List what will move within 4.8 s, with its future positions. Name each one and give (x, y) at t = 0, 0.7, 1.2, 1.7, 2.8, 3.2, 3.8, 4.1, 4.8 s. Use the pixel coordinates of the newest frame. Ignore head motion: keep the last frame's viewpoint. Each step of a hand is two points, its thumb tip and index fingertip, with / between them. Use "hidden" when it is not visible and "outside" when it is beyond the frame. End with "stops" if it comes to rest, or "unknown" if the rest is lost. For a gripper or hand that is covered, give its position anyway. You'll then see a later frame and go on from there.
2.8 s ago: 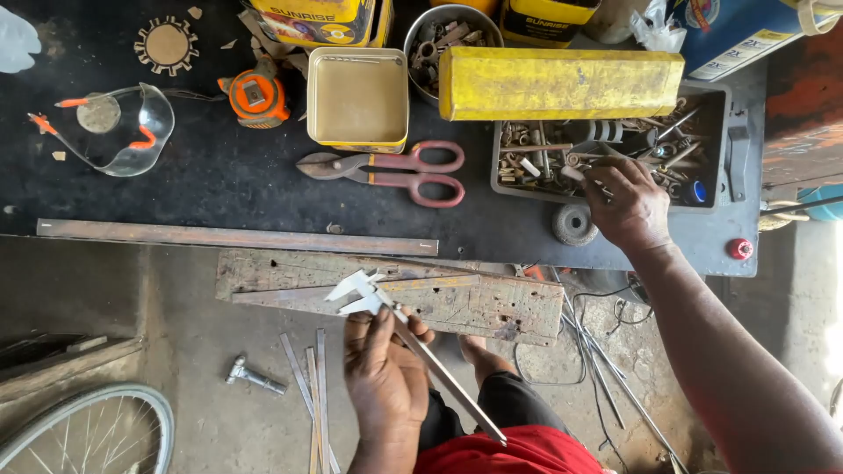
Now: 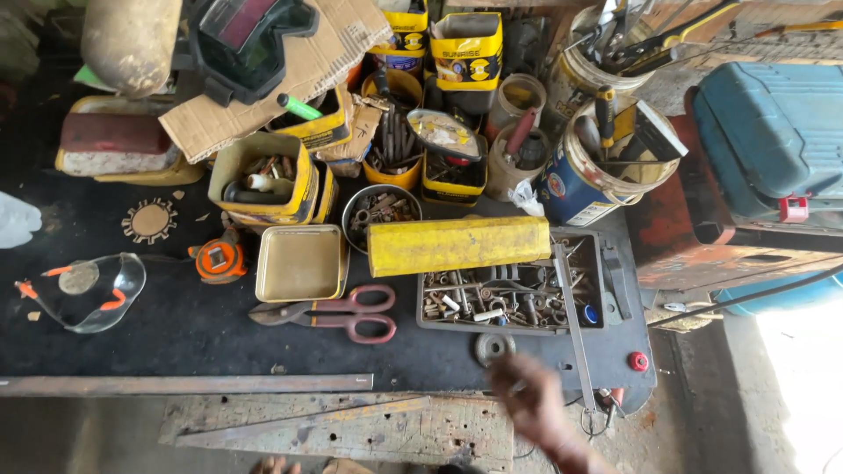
long grey metal strip with white end marks: (182, 384) (178, 387) outside outside outside (383, 443) (397, 434) (391, 425) (391, 425)
long metal strip with yellow rust patches: (303, 421) (303, 421) (303, 421) (303, 421) (326, 428) (428, 430) (420, 443) (403, 456) (388, 442)
left hand: (278, 431)/(271, 436) outside outside/(206, 447) outside outside/(359, 471) (393, 439)/(390, 440) (403, 431)/(394, 430) (369, 452)/(367, 460) (284, 417)/(273, 409)
right hand: (495, 376)/(489, 372) (376, 381)/(374, 368) outside outside (435, 404)/(436, 393) (561, 409)/(559, 424) outside outside (515, 473)/(517, 461)

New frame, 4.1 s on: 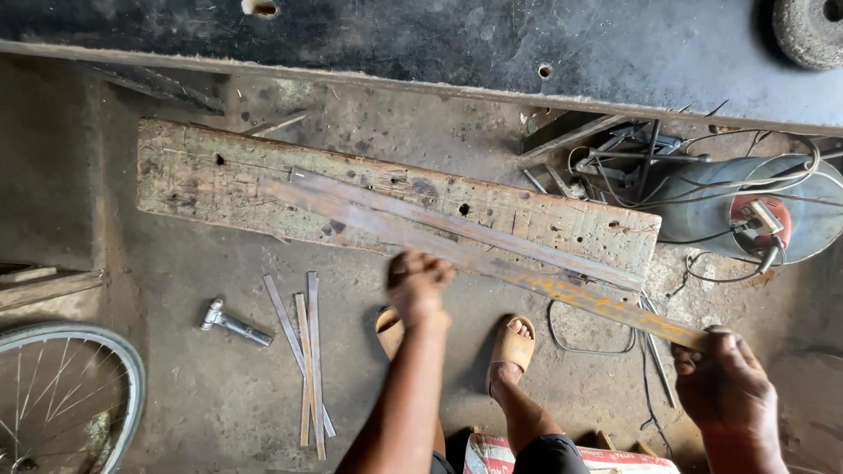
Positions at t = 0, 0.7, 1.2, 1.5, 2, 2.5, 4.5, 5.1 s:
long metal strip with yellow rust patches: (481, 263) (456, 246) (453, 242) (454, 241) (457, 240) (446, 242) (415, 241) (419, 240)
left hand: (427, 256)/(423, 264) (300, 197)/(283, 184) (298, 186)/(289, 174) (300, 187)/(289, 173) (302, 187)/(289, 173) (297, 187)/(285, 174) (264, 192)/(259, 199) (274, 189)/(270, 189)
right hand: (721, 336)/(717, 336) (634, 308)/(638, 294) (624, 304)/(632, 290) (624, 302)/(632, 291) (625, 302)/(633, 291) (630, 306)/(642, 305) (643, 294)/(642, 299) (646, 292)/(643, 300)

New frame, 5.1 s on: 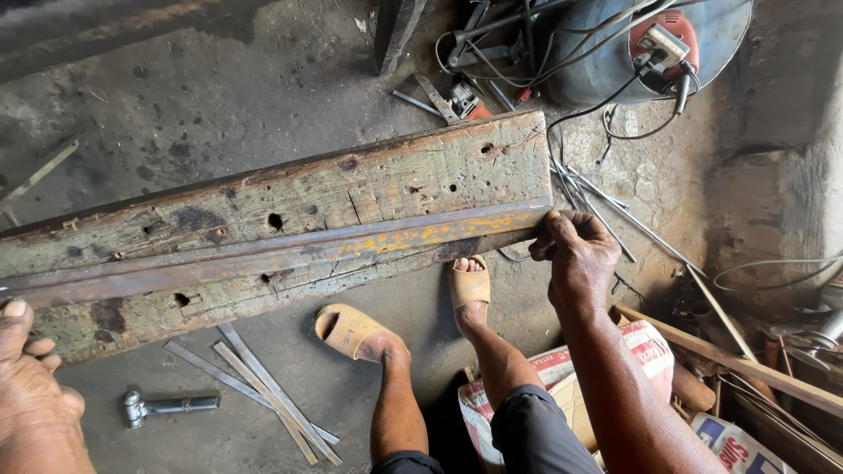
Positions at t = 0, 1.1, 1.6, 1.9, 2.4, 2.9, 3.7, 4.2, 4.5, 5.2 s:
long grey metal strip with white end marks: (277, 244) (277, 244) (277, 244) (277, 244) (277, 244) (288, 234) (301, 233) (290, 239) (290, 237) (317, 246)
long metal strip with yellow rust patches: (277, 259) (318, 238) (272, 260) (271, 257) (320, 240) (302, 246) (309, 246) (295, 254) (293, 253) (322, 262)
left hand: (18, 305)/(13, 306) (29, 291)/(8, 289) (34, 290)/(13, 292) (26, 296)/(13, 293) (11, 291)/outside (25, 289)/outside (40, 277)/(15, 281) (25, 281)/(2, 289) (19, 289)/outside (302, 268)/(304, 268)
right hand: (554, 213)/(554, 224) (574, 196)/(569, 208) unknown

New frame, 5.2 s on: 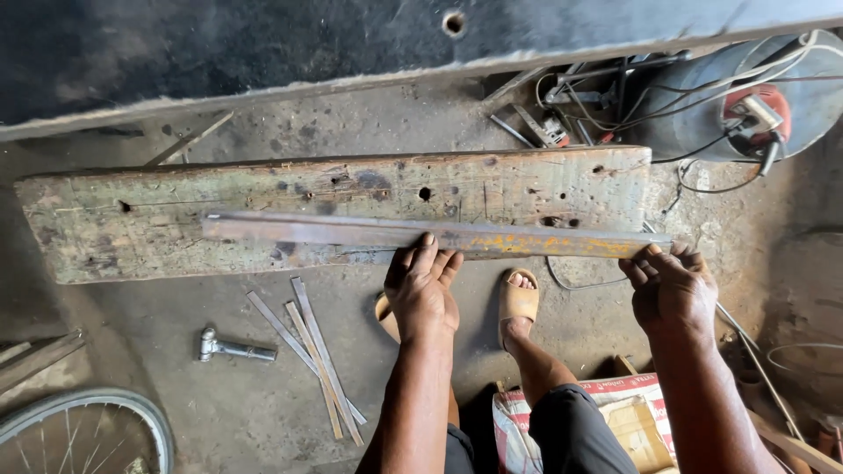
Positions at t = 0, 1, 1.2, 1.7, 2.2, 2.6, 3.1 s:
long grey metal strip with white end marks: (441, 226) outside outside outside outside outside outside
long metal strip with yellow rust patches: (437, 241) outside outside outside outside outside outside
left hand: (430, 240)/(429, 241) outside unknown
right hand: (652, 251)/(678, 252) outside outside outside outside (628, 441)/(611, 414) (729, 344)/(721, 345)

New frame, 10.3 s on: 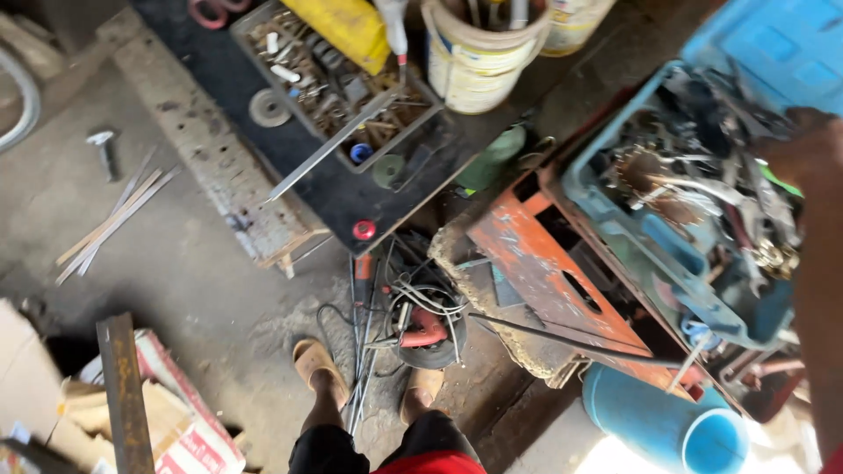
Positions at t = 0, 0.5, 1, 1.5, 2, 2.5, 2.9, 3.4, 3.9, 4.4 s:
long grey metal strip with white end marks: hidden (179, 456) (130, 390) (62, 391) (55, 447) (76, 400) (24, 379) outside (3, 296) outside
long metal strip with yellow rust patches: hidden (193, 452) (144, 392) (77, 392) (72, 446) (88, 406) (39, 383) (7, 334) (25, 298) (22, 287)
metal locking pliers: hidden hidden (585, 377) (326, 356) (247, 347) (158, 429) (144, 408) (90, 367) (111, 342) (108, 342)

